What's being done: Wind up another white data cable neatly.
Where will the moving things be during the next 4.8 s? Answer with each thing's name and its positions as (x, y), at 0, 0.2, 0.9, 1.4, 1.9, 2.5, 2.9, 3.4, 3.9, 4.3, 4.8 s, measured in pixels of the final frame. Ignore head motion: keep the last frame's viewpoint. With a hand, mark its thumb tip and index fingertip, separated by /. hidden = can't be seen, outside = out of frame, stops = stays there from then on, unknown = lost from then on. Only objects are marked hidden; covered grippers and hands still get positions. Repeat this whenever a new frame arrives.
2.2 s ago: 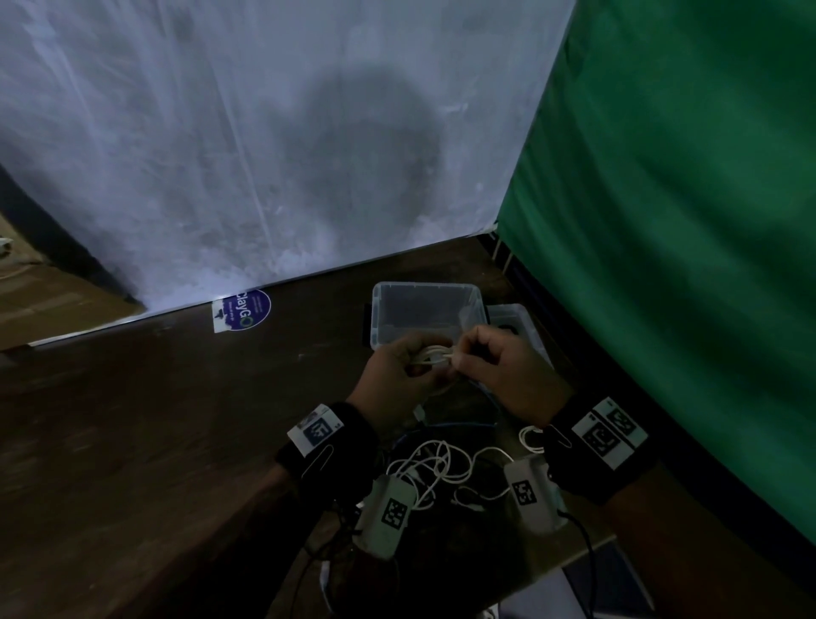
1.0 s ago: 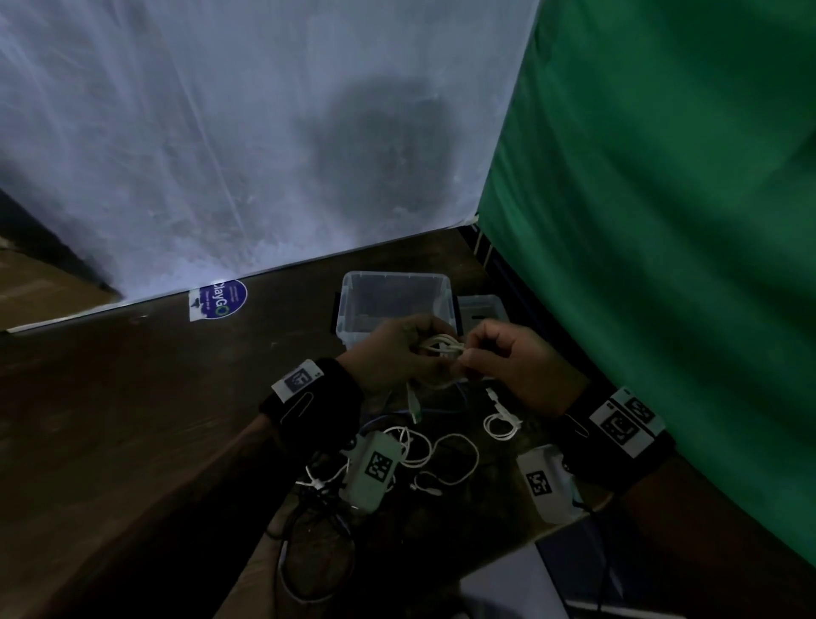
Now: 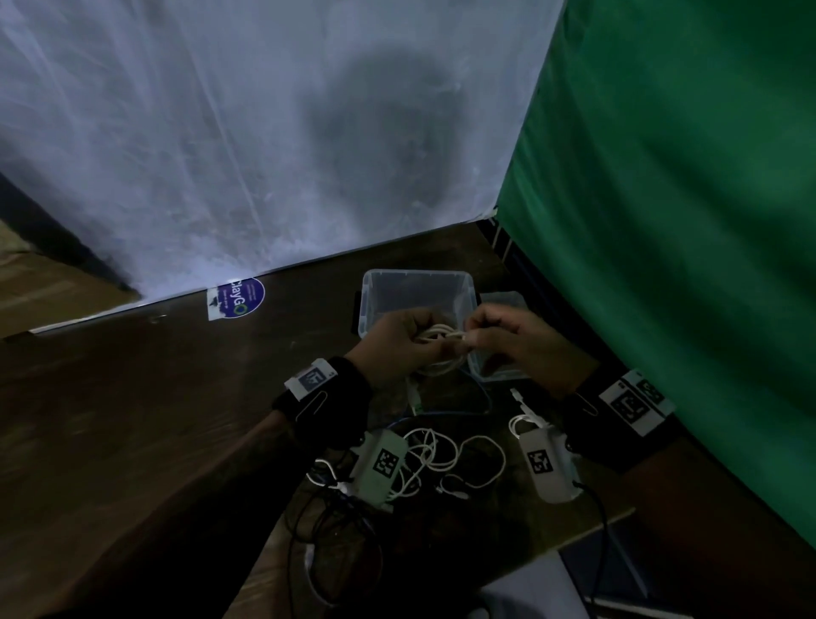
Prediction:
white data cable: (441, 340) (416, 337) (386, 338) (368, 335) (361, 342) (363, 337) (365, 332) (364, 348) (368, 342) (365, 350) (368, 371)
left hand: (461, 348)/(459, 336) (448, 351)/(451, 333) (439, 333)/(433, 326) (430, 342)/(426, 320) (427, 345)/(427, 328) (438, 352)/(437, 320) (439, 338)/(437, 322) (437, 352)/(437, 340) (430, 335)/(428, 339) (427, 340)/(430, 343) (434, 336)/(435, 348)
right hand: (464, 338)/(467, 342) (451, 347)/(459, 346) (447, 320)/(448, 318) (444, 322)/(432, 316) (436, 336)/(430, 330) (441, 341)/(446, 340) (441, 322)/(443, 328) (438, 342)/(448, 341) (442, 340)/(438, 324) (439, 341)/(438, 335) (441, 335)/(439, 347)

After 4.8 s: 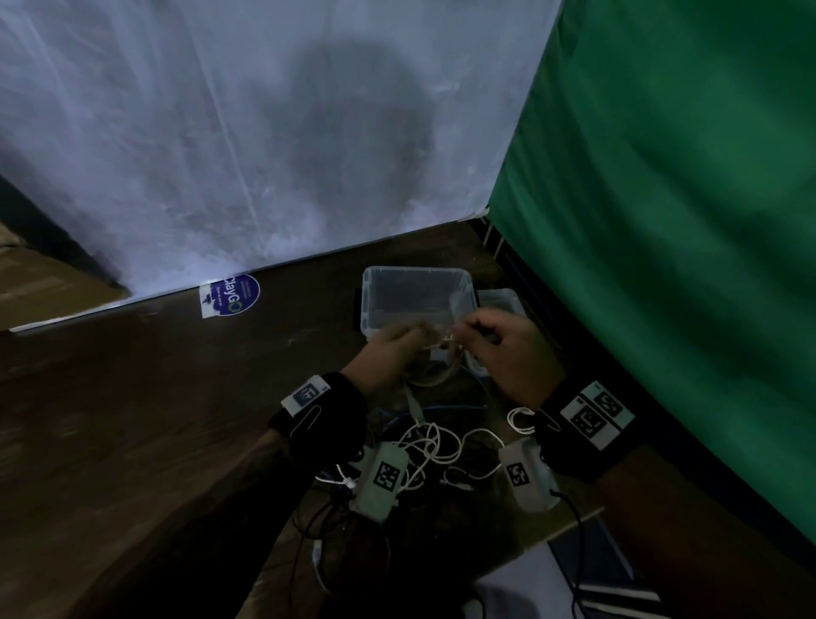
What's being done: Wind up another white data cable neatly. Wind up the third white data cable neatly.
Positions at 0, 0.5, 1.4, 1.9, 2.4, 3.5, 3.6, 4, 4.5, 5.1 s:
white data cable: (436, 355) (464, 363) (518, 368) (558, 436) (555, 423) stops
white data cable: (427, 447) (427, 447) (427, 447) (427, 447) (440, 447) (446, 395) (446, 394) (414, 337) (442, 339) (415, 336)
left hand: (451, 329)/(450, 341) (453, 339)/(465, 346) (470, 355)/(476, 352) (459, 415)/(454, 407) (447, 439)/(442, 433) (430, 352)/(439, 381) (438, 349)/(449, 367) (394, 298)/(409, 290) (434, 341)/(450, 361) (415, 322)/(432, 328)
right hand: (456, 328)/(454, 341) (471, 323)/(475, 346) (503, 328)/(496, 340) (530, 439)/(538, 434) (547, 462)/(545, 448) (464, 326)/(465, 324) (472, 316)/(469, 316) (424, 372)/(410, 366) (466, 305)/(460, 321) (437, 373)/(429, 381)

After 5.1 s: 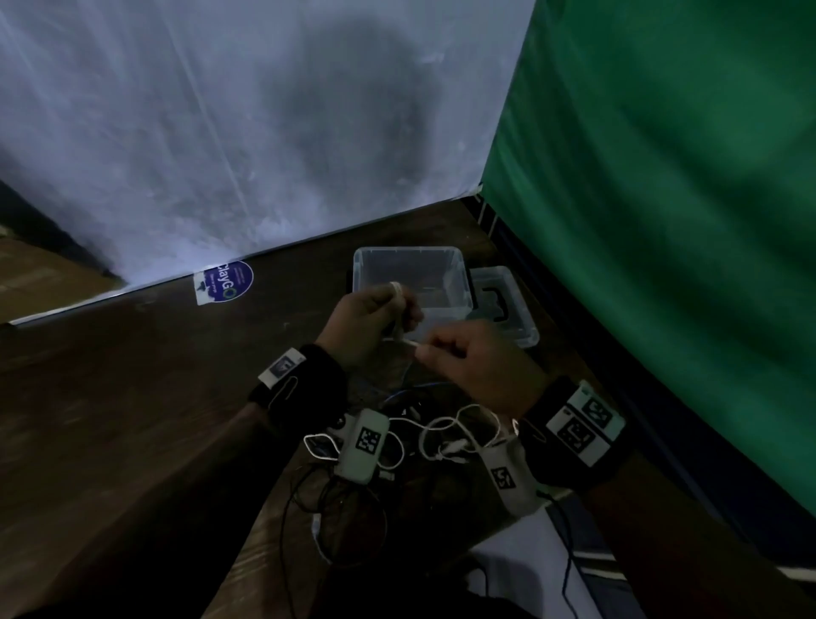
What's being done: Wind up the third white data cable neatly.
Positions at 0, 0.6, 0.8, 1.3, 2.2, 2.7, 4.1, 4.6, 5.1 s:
white data cable: (399, 313) (422, 323) (404, 322) (428, 344) (416, 335) (396, 302) (413, 320) (416, 322) (422, 323)
left hand: (398, 299)/(415, 304) (414, 296)/(433, 292) (392, 299)/(410, 294) (424, 335)/(445, 345) (412, 327)/(421, 350) (383, 269)/(402, 267) (403, 294)/(420, 325) (407, 304)/(422, 328) (408, 322)/(418, 318)
right hand: (419, 347)/(412, 355) (437, 333)/(429, 336) (420, 353)/(408, 354) (445, 317)/(444, 324) (427, 337)/(424, 347) (437, 319)/(424, 329) (420, 334)/(413, 325) (428, 327)/(421, 315) (431, 323)/(427, 327)

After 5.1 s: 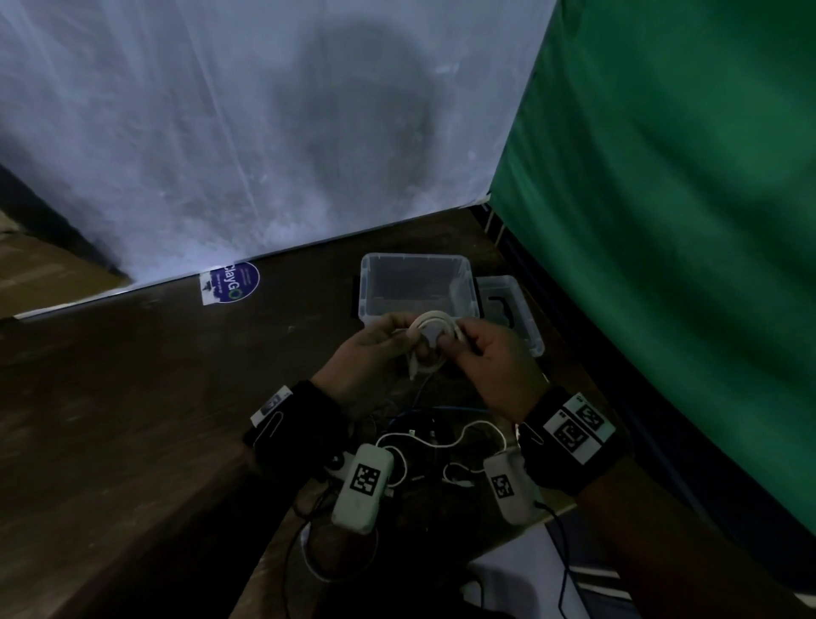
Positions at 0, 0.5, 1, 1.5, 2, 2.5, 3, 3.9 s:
white data cable: (433, 334) (430, 351) (433, 350) (446, 343) (446, 347) (444, 347) (438, 343) (456, 357)
left hand: (418, 332)/(428, 328) (418, 334)/(427, 333) (425, 338)/(423, 336) (429, 341)/(436, 341) (430, 333)/(430, 335) (429, 336)/(426, 324) (423, 326)/(423, 324) (446, 358)/(450, 346)
right hand: (441, 333)/(436, 338) (450, 343)/(439, 332) (442, 359)/(436, 324) (441, 333)/(444, 321) (446, 334)/(451, 325) (443, 330)/(451, 323) (443, 327)/(451, 320) (473, 302)/(467, 325)

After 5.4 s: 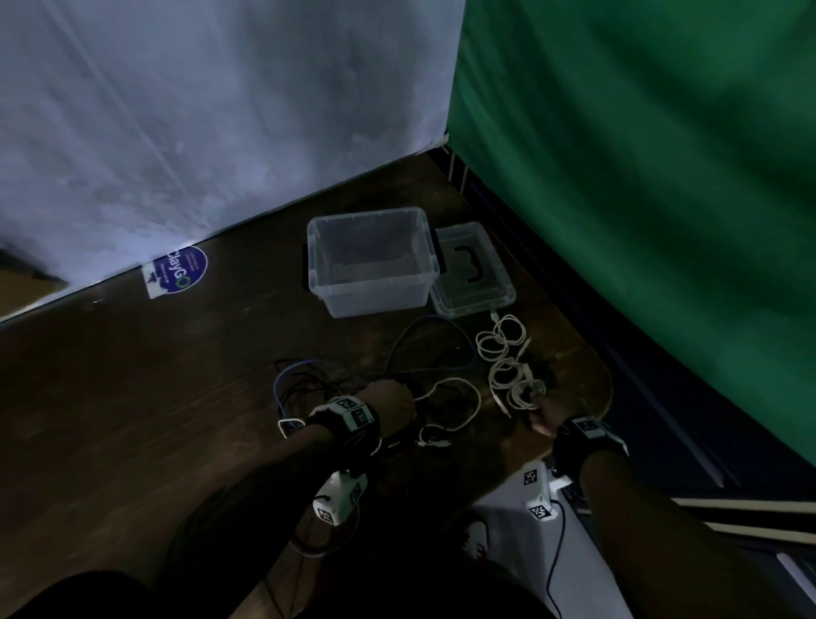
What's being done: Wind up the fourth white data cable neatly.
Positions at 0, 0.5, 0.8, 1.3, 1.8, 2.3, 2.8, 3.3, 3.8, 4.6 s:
white data cable: (525, 394) (517, 401) (510, 407) (486, 426) (486, 426) (486, 426) (486, 426) hidden hidden hidden
white data cable: (449, 389) (441, 408) (412, 289) (393, 288) (383, 219) (331, 293) (382, 249) (324, 311) (383, 316) (348, 298)
left hand: (408, 408)/(404, 415) (401, 355)/(402, 346) (366, 332)/(371, 343) (358, 283)/(368, 306) (326, 279)/(337, 311) (330, 269)/(339, 302) (346, 296)/(346, 340) (311, 256)/(325, 253) (360, 308)/(384, 317) (350, 290)/(369, 295)
right hand: (531, 397)/(524, 398) (418, 354)/(415, 344) (483, 233)/(478, 259) (416, 279)/(416, 241) (459, 136)/(451, 163) (335, 285)/(331, 277) (429, 174)/(437, 206) (350, 344)/(343, 348) (371, 294)/(381, 297) (362, 309)/(364, 321)

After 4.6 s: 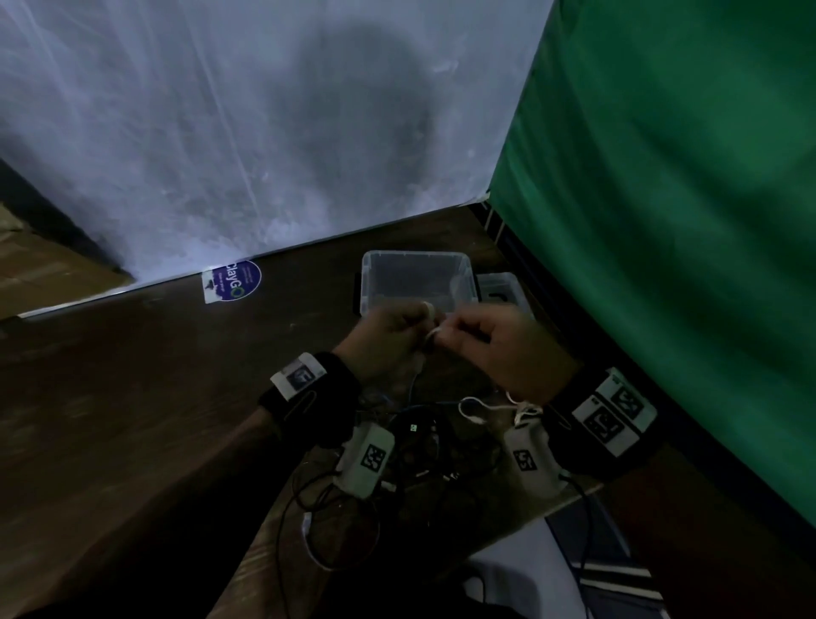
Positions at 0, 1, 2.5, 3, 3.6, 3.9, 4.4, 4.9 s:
white data cable: (431, 322) (433, 324) (434, 334) (376, 322) (432, 328) (415, 328) (419, 334) (433, 357)
left hand: (424, 316)/(440, 322) (429, 314)/(447, 325) (431, 317)/(447, 323) (353, 289)/(369, 284) (427, 330)/(439, 355) (406, 310)/(410, 334) (407, 312)/(422, 339) (431, 324)/(438, 349)
right hand: (440, 332)/(439, 343) (445, 311)/(442, 323) (454, 321)/(443, 332) (411, 379)/(404, 385) (456, 304)/(450, 310) (429, 341)/(417, 334) (433, 351)/(434, 346) (457, 326)/(449, 317)

